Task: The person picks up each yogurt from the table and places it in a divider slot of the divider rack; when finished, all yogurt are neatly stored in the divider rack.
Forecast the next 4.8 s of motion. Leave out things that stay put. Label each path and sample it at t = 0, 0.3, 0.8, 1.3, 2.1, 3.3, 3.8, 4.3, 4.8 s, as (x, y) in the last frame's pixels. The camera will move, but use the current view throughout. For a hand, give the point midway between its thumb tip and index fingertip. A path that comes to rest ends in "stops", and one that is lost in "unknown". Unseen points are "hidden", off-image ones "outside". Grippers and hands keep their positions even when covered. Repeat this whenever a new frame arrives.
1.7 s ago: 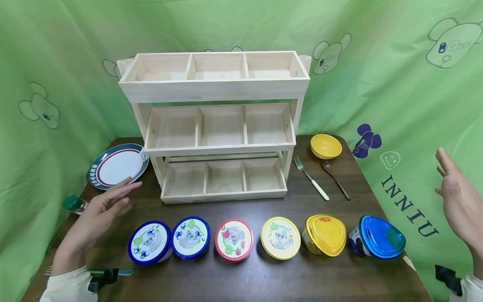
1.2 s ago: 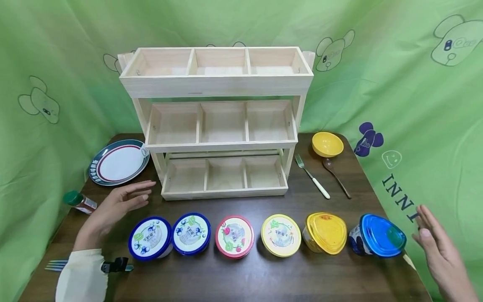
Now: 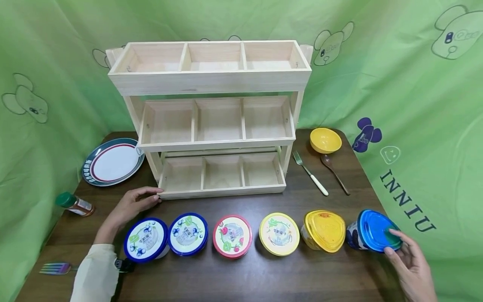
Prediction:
yogurt cup with blue triangular lid: (377, 231) (378, 231) (391, 222) (396, 206) (348, 180) (285, 117) (276, 115) (276, 117) (278, 118)
right hand: (393, 239) (395, 240) (410, 232) (417, 215) (365, 190) (300, 124) (288, 120) (294, 114) (348, 122)

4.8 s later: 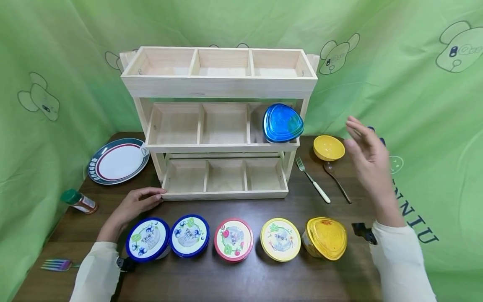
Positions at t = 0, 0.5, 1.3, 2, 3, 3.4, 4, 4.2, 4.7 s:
yogurt cup with yellow triangular lid: (326, 238) (326, 238) (326, 238) (327, 238) (344, 225) (361, 213) (356, 200) (345, 200) (303, 196)
right hand: (352, 130) (390, 181) (357, 230) (342, 238) (364, 229) (381, 218) (377, 203) (366, 205) (322, 198)

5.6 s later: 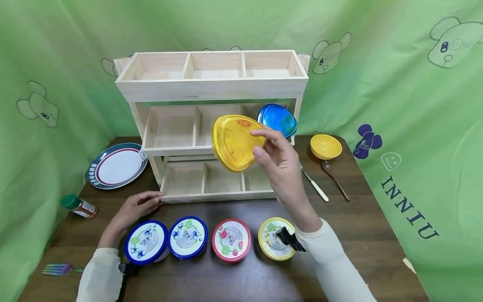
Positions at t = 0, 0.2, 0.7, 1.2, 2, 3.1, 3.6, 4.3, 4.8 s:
yogurt cup with yellow triangular lid: (238, 143) (230, 129) (228, 119) (223, 120) stops
right hand: (255, 141) (246, 129) (239, 118) (232, 119) (241, 116) (338, 176) (312, 215) (288, 239) (294, 236)

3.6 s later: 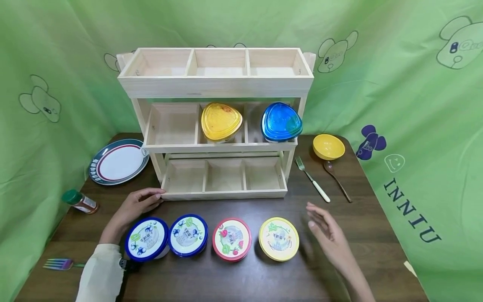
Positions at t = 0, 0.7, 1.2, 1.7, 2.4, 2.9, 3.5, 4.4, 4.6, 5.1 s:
round yogurt cup with yellow rim: (278, 239) (278, 239) (284, 236) (308, 223) (311, 193) (277, 173) (214, 169) (168, 126) (162, 125) (165, 123)
right hand: (313, 216) (288, 240) (294, 237) (320, 226) (325, 194) (289, 173) (226, 168) (176, 125) (171, 123) (171, 121)

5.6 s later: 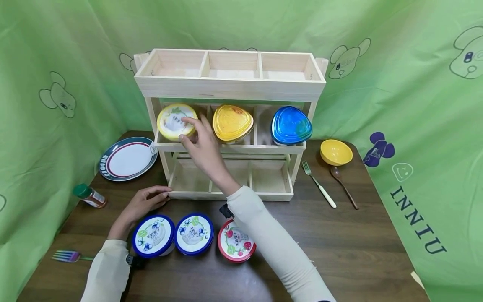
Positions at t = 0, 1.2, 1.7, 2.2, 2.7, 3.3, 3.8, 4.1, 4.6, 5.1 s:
round strawberry yogurt cup with red rim: (237, 241) (237, 241) (237, 241) (237, 241) (237, 241) (238, 240) (240, 242) (250, 247) (285, 238) (304, 224)
right hand: (182, 127) (217, 148) (270, 157) (288, 198) (277, 224) (252, 242) (249, 244) (260, 247) (297, 240) (317, 223)

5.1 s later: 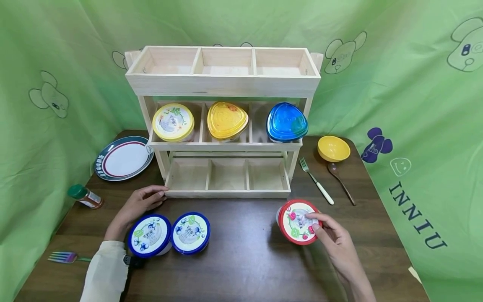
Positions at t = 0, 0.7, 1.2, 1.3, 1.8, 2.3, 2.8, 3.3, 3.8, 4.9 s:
round strawberry yogurt cup with red rim: (300, 221) (295, 197) (280, 176) (279, 171) (272, 169) (268, 171) stops
round blueberry yogurt cup with blue rim: (190, 232) (190, 232) (190, 232) (190, 232) (190, 232) (190, 232) (190, 232) (190, 232) (190, 232) (196, 241)
right hand: (314, 221) (309, 197) (293, 175) (292, 172) (284, 169) (291, 175) (285, 184) (248, 198) (212, 220) (205, 237)

